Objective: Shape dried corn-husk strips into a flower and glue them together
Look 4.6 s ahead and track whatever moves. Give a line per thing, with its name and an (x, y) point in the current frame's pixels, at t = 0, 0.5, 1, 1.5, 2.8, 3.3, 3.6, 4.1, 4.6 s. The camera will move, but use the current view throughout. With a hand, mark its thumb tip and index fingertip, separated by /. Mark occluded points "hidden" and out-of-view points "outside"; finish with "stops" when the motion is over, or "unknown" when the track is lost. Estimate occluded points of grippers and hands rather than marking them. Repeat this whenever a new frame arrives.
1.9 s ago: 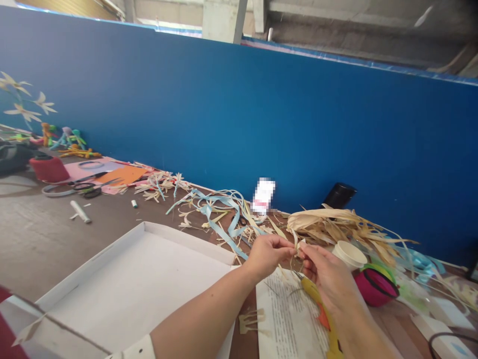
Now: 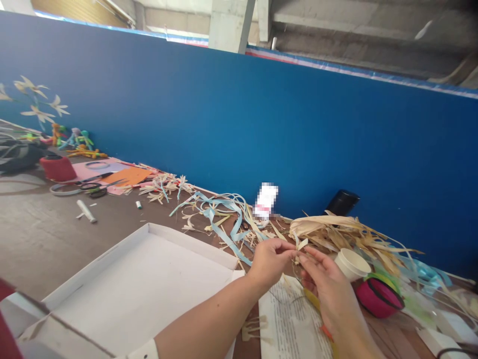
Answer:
right hand: (301, 254)/(306, 248) (294, 255)/(296, 254) (299, 257)/(298, 253) (302, 254)/(300, 250) (302, 253)/(302, 254) (300, 254)/(299, 252) (299, 254)/(299, 252) (299, 255)/(301, 250) (299, 255)/(303, 253)

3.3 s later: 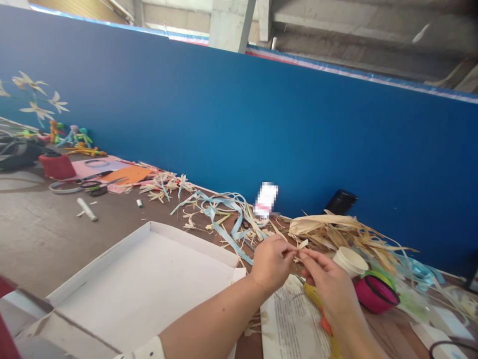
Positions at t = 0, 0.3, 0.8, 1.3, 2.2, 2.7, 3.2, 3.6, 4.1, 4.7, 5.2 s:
corn-husk flower on a thin stem: (300, 246) (300, 246) (303, 246) (303, 247) (300, 245) (293, 237) (268, 223) (270, 228) (274, 229) stops
left hand: (293, 252)/(300, 254) (294, 252)/(303, 252) (299, 252)/(304, 251) (305, 249)/(299, 249) (303, 250)/(300, 252) (295, 241)/(291, 244) (269, 220)/(268, 225) (271, 228)/(270, 229) (274, 230)/(272, 234) stops
right hand: (301, 252)/(299, 250) (300, 251)/(299, 250) (300, 252)/(302, 248) (300, 253)/(303, 251) (299, 254)/(302, 249) (297, 246)/(304, 240) (299, 234)/(299, 232) (278, 218)/(273, 218) (272, 213)/(268, 216) (275, 209)/(270, 212) (276, 206)/(271, 209)

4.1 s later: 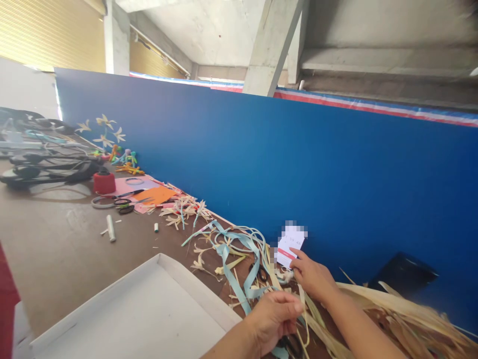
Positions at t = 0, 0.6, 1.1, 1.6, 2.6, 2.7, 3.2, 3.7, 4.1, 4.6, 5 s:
corn-husk flower on a thin stem: (302, 301) (303, 301) (303, 302) (304, 301) (303, 306) (303, 306) (307, 310) (307, 311) (311, 316) (317, 326) (318, 328)
left hand: (303, 304)/(299, 306) (304, 307)/(300, 308) (304, 306)/(301, 307) (305, 308)/(301, 307) (303, 313)/(300, 310) (303, 313)/(301, 311) (306, 318)/(306, 312) (308, 319)/(303, 310) (309, 320)/(306, 314) (318, 338)/(316, 333) (318, 338)/(316, 334)
right hand: (298, 267)/(292, 270) (302, 262)/(295, 263) (304, 258)/(296, 259) (311, 271)/(307, 274) (310, 324)/(300, 325) (308, 323)/(297, 325) (306, 325)/(298, 323) (302, 324)/(295, 320) (326, 331)/(322, 322) (321, 329)/(319, 325) (321, 330)/(319, 326)

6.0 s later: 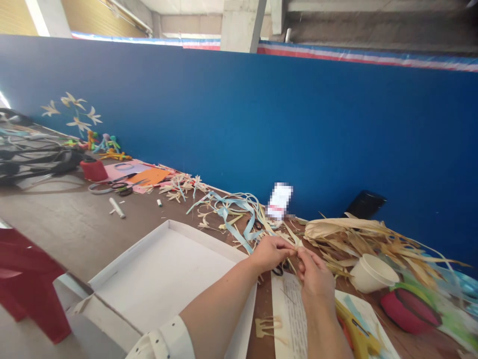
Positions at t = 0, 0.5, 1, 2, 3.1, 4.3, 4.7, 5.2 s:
corn-husk flower on a thin stem: (297, 246) (297, 245) (298, 246) (297, 246) (296, 248) (292, 235) stops
left hand: (296, 253)/(297, 251) (295, 250)/(296, 249) (295, 252)/(296, 250) (296, 252)/(296, 251) (294, 251)/(294, 251) (290, 240)/(291, 240) stops
right hand: (299, 247)/(299, 248) (299, 247)/(301, 244) (299, 246)/(299, 247) (298, 247)/(299, 248) (343, 319)/(349, 284) (305, 281)/(303, 292) (289, 278)/(288, 280) (299, 271)/(301, 277)

